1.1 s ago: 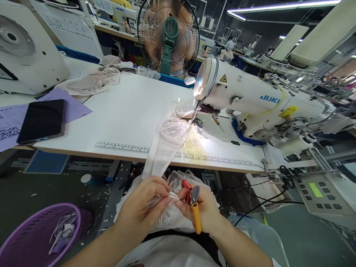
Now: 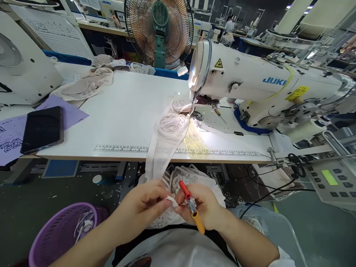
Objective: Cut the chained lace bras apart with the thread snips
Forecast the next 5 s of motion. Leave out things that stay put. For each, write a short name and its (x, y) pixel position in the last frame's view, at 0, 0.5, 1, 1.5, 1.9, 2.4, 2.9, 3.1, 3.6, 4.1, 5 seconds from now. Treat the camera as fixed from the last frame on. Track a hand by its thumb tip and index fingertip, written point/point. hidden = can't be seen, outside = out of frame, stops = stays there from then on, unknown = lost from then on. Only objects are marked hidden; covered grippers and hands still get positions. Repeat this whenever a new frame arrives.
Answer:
scissors with red and orange handles: (192, 205) (196, 190) (192, 187) (216, 160) (190, 192) (197, 188) (203, 179) (196, 186) (198, 184) (197, 187) (197, 187)
pale pink lace bra: (169, 214) (177, 210) (172, 207) (178, 203) (170, 201) (177, 209) (178, 210) (179, 208) (179, 206) (178, 209) (180, 206)
left hand: (170, 198)/(171, 210) (174, 198)/(179, 203) (172, 187)/(169, 194) (158, 185)/(154, 188) (157, 179)/(148, 180) (162, 193)/(169, 197) (166, 188)/(166, 194) (165, 189)/(171, 194) (167, 189)/(173, 195) (175, 188)/(169, 194) (176, 187)/(171, 192)
right hand: (177, 212)/(185, 211) (179, 210)/(184, 203) (177, 204)/(182, 197) (209, 169)/(226, 167) (181, 209)/(190, 191) (192, 196)/(203, 186) (195, 189)/(215, 184) (190, 195)/(207, 188) (194, 190)/(199, 181) (194, 200)/(200, 185) (197, 196)/(200, 187)

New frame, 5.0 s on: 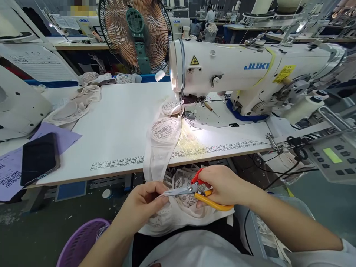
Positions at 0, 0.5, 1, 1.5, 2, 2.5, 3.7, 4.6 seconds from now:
scissors with red and orange handles: (197, 190) (197, 191) (198, 195) (198, 195) (213, 135) stops
pale pink lace bra: (178, 215) (179, 213) (176, 214) (177, 214) (182, 214) (170, 208) (170, 197) (167, 207)
left hand: (171, 196)/(167, 201) (170, 196)/(167, 201) (170, 198)/(165, 203) (171, 198)/(166, 203) (169, 200)/(170, 206) (170, 195)/(174, 198) (167, 186)/(164, 189) (165, 197)/(161, 207)
right hand: (197, 200)/(201, 189) (199, 199)/(206, 192) (201, 202)/(211, 198) (204, 203)/(212, 201) (219, 141)/(225, 141) (173, 205)/(178, 209) (175, 195)/(189, 201) (175, 207)/(187, 212)

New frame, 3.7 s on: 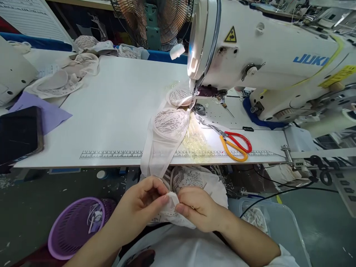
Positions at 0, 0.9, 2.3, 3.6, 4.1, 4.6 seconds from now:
pale pink lace bra: (170, 210) (166, 223) (160, 205) (157, 211) (167, 151) (171, 156)
left hand: (168, 196)/(164, 199) (165, 210)/(159, 223) (145, 194)/(142, 192) (136, 204)/(134, 203) (97, 177)/(98, 174) (136, 192)/(134, 190)
right hand: (177, 209)/(191, 216) (175, 224)/(188, 229) (176, 210)/(174, 206) (174, 226)/(173, 218) (219, 166)/(206, 162) (186, 173)/(180, 171)

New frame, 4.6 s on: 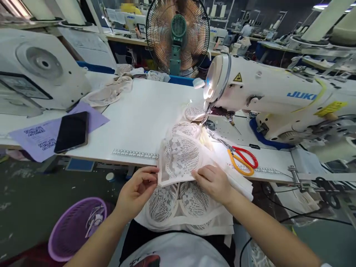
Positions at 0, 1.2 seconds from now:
left hand: (156, 184)/(155, 183) (163, 191)/(163, 183)

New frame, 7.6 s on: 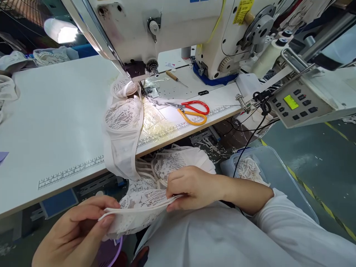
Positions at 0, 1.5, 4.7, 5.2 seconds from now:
pale pink lace bra: (142, 209) (134, 220) (174, 184) (190, 187)
left hand: (112, 212)/(101, 220) (97, 229)/(92, 226) unknown
right hand: (165, 214)/(170, 203) (165, 213)/(167, 213) (202, 168)/(202, 158) (213, 172)/(208, 170)

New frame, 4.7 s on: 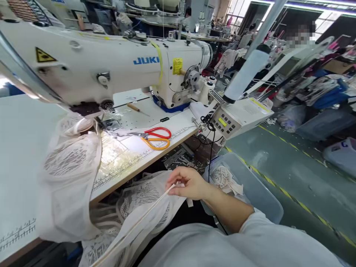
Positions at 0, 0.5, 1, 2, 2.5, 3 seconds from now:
pale pink lace bra: (139, 226) (152, 224) outside outside outside (140, 233)
right hand: (168, 196)/(169, 185) (174, 199)/(171, 199) (191, 207)/(190, 201) (162, 187)/(160, 187) outside (188, 184)/(189, 184)

